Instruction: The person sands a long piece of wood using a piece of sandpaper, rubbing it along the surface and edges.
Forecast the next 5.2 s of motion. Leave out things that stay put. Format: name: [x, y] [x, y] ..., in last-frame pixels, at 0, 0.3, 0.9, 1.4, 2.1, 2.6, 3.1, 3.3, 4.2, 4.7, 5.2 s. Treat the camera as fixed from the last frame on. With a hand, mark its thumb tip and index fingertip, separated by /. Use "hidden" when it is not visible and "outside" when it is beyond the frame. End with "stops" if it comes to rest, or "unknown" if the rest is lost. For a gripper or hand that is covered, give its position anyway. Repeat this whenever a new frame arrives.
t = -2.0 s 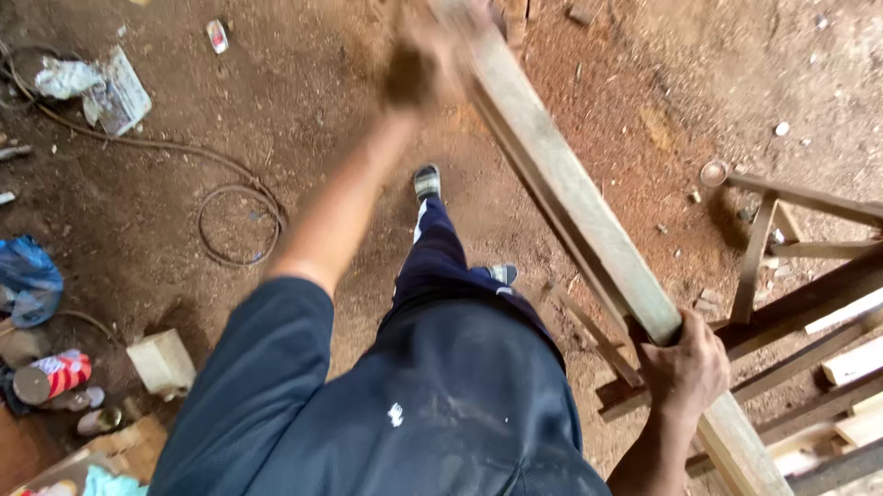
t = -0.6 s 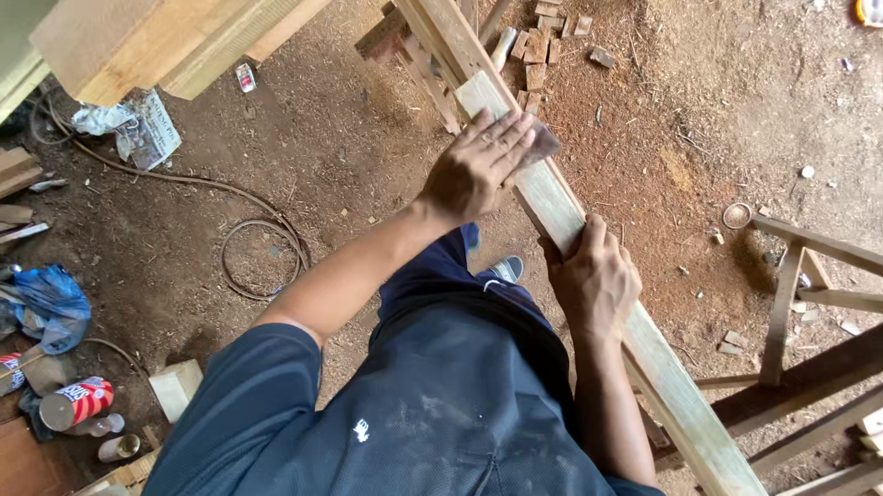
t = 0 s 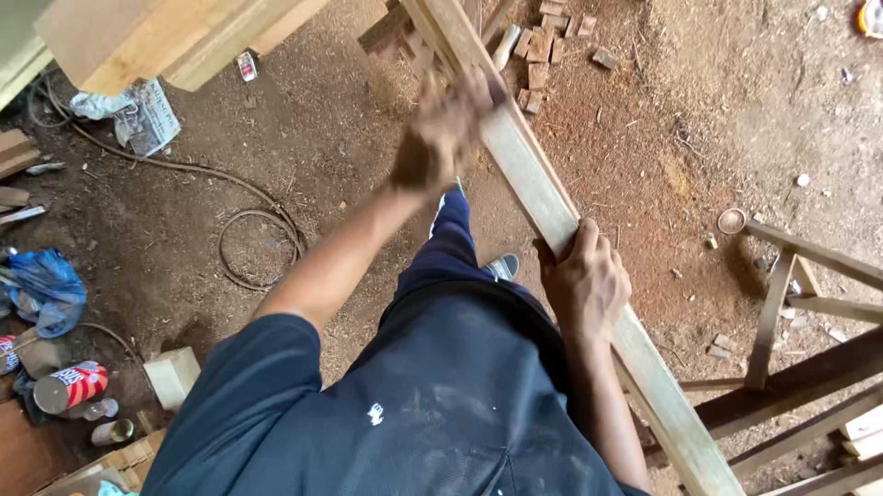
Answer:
long pale wooden plank: [635, 347] [632, 340] [635, 339] [635, 344] [665, 375] [657, 369] [657, 367] [654, 363] [662, 365] [665, 366] [700, 422]
piece of brown sandpaper: [490, 92] [475, 67] [478, 90] [528, 154] [600, 210] [575, 223] [565, 205] [493, 67] [502, 67] [513, 89] [598, 279]
left hand: [483, 125]/[493, 112] [460, 86]/[481, 59] [464, 109]/[470, 86] [509, 178]/[532, 150] [538, 215]/[563, 191] [538, 205]/[568, 198] [534, 168]/[554, 149] [492, 108]/[506, 86] [519, 113]/[534, 95] [510, 118]/[522, 99] [591, 329]/[600, 274]
right hand: [534, 244]/[585, 227] [536, 242]/[586, 235] [537, 239]/[586, 242] [536, 239]/[584, 241] [572, 219]/[611, 195] [550, 258]/[602, 235] [551, 258]/[600, 242] [551, 260]/[597, 239] [556, 258]/[611, 230] [555, 262]/[611, 230] [576, 294]/[624, 254]

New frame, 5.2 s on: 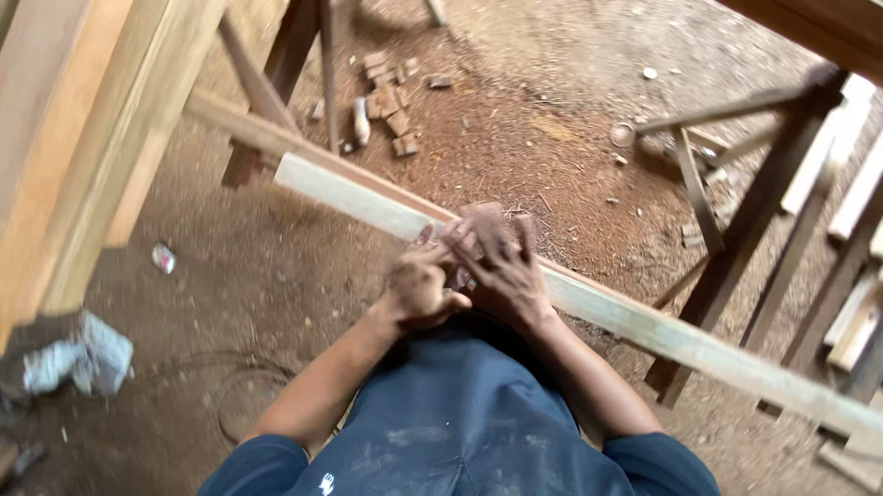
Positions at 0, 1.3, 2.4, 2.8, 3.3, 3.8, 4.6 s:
long pale wooden plank: [607, 309] [625, 307] [603, 298] [603, 299] [599, 307] [620, 285] [625, 289]
piece of brown sandpaper: [455, 255] [462, 244] [537, 253] [692, 327] [712, 338] [703, 307] [785, 341]
left hand: [472, 300]/[463, 248] [406, 254]/[420, 195] [429, 262]/[451, 211] [445, 265]/[473, 230] [482, 290]/[501, 251] [565, 289]/[612, 242] [603, 309]/[612, 262]
right hand: [453, 278]/[453, 224] [447, 262]/[463, 231] [516, 269]/[530, 240] [661, 313]/[671, 294] [682, 330]/[694, 313] [692, 315]/[693, 294] [765, 341]/[755, 323]

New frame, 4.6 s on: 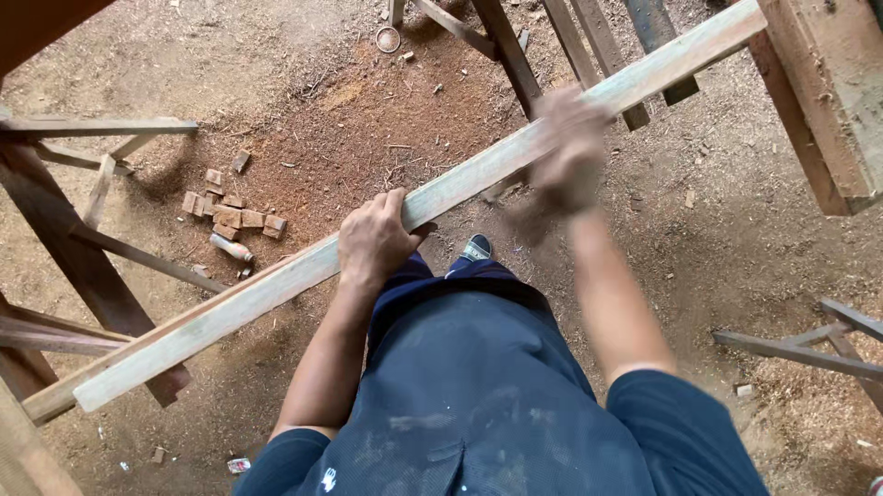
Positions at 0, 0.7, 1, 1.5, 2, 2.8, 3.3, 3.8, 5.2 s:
long pale wooden plank: [430, 198] [360, 222] [385, 224] [360, 236] [362, 237] [361, 233] [362, 239] [376, 227] [476, 136]
piece of brown sandpaper: [557, 110] [468, 139] [568, 101] [585, 93] [672, 53] [588, 89] [648, 51] [665, 108] [657, 88]
left hand: [433, 230]/[400, 193] [359, 258]/[324, 221] [389, 246]/[372, 203] [467, 204]/[459, 145] [470, 205]/[457, 149] [471, 206]/[457, 151] [477, 205]/[463, 150] [495, 204]/[479, 139] [634, 79]/[619, 45]
right hand: [543, 128]/[530, 119] [465, 168]/[454, 142] [552, 118]/[539, 110] [589, 93]/[571, 106] [650, 79]/[649, 36] [594, 91]/[576, 94] [638, 53]/[623, 53] [672, 112]/[683, 78] [652, 101]/[670, 66]

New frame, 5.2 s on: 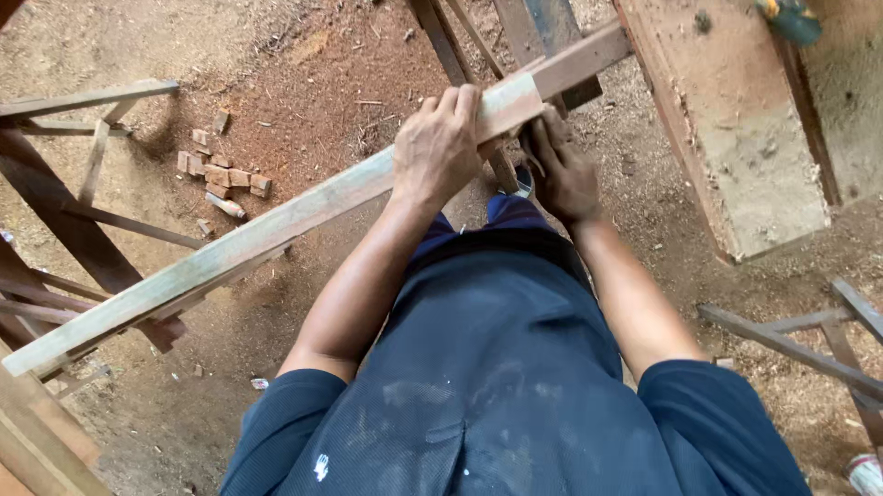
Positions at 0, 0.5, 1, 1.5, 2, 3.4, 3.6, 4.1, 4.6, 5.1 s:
long pale wooden plank: [297, 215] [298, 212] [285, 221] [243, 234] [236, 250] [180, 296] [184, 296] [188, 297] [188, 296] [223, 283]
piece of brown sandpaper: [531, 141] [519, 143] [502, 98] [369, 181] [413, 159] [266, 255] [366, 204] [310, 225] [277, 243] [289, 243]
left hand: [492, 137]/[469, 101] [499, 138]/[470, 92] [476, 147]/[449, 67] [342, 188]/[334, 179] [364, 229]/[321, 165] [270, 270]/[241, 247] [274, 279]/[240, 250] [276, 278]/[239, 241] [278, 270]/[240, 235] [283, 270]/[245, 221]
right hand: [529, 152]/[541, 118] [513, 151]/[525, 119] [474, 139]/[468, 102] [401, 190]/[384, 154] [408, 179]/[399, 143] [289, 265]/[268, 245] [351, 223]/[351, 186] [319, 247]/[297, 227] [275, 268]/[261, 241] [276, 303]/[291, 225]

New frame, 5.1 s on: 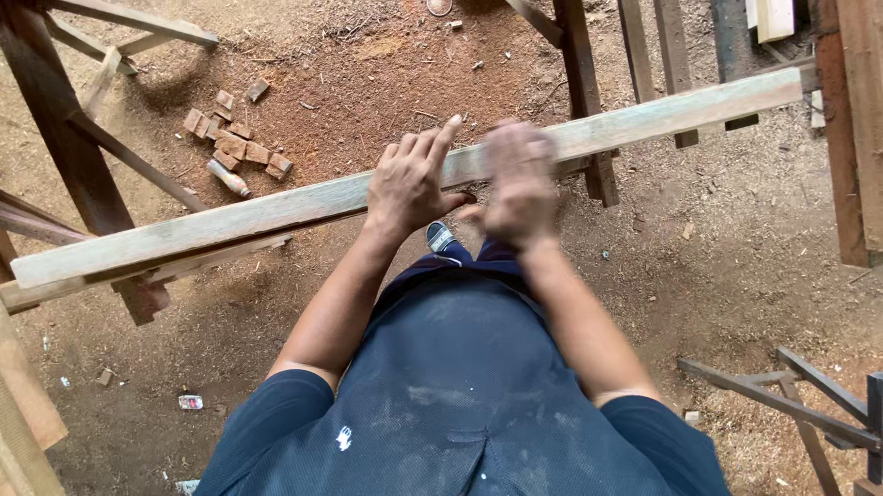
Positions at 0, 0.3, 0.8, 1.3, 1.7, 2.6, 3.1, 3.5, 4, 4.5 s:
long pale wooden plank: [386, 186] [362, 180] [363, 185] [335, 188] [359, 199] [349, 217] [362, 213] stops
piece of brown sandpaper: [513, 143] [475, 160] [428, 187] [414, 169] [198, 237] [88, 273] [63, 289] [94, 287] outside [26, 300]
left hand: [457, 186]/[451, 116] [461, 174]/[482, 141] [418, 195]/[426, 164] [387, 198]/[389, 161] [226, 269]/[215, 225] [155, 284]/[116, 264] [93, 295]/[54, 280] [100, 295]/[67, 283] [10, 331]/outside [49, 316]/[48, 294]
right hand: [478, 209]/[507, 128] [491, 169]/[472, 161] [526, 121]/[540, 143] [438, 190]/[445, 124] [387, 230]/[362, 155] [281, 273]/[249, 211] [282, 254]/[296, 213] [288, 255]/[293, 209] [280, 251]/[280, 205] [282, 249]/[277, 204]

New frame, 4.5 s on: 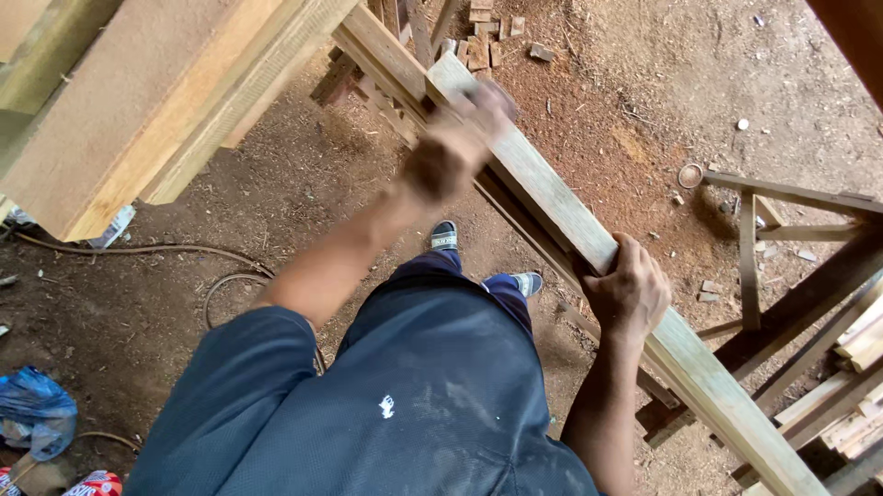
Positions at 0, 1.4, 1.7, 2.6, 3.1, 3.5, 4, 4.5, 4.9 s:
long pale wooden plank: [665, 331] [667, 327] [687, 340] [685, 345] [689, 353] [689, 356] [636, 323] [634, 315] [613, 255]
piece of brown sandpaper: [491, 102] [470, 75] [615, 255] [620, 273] [592, 266] [661, 323] [693, 357] [757, 424] outside
left hand: [482, 126]/[501, 115] [476, 95]/[491, 100] [590, 283]/[618, 278] [559, 162]/[550, 159] [585, 241]/[588, 210] [564, 296]/[618, 241] [570, 315]/[625, 266] [593, 327]/[642, 279] [637, 334]/[683, 301]
right hand: [571, 257]/[616, 239] [569, 253]/[617, 237] [600, 260]/[655, 228] [612, 293]/[615, 279] [592, 291]/[586, 280] [644, 334]/[635, 322] [667, 358]/[655, 353] [723, 407]/[715, 403] outside/[863, 486]

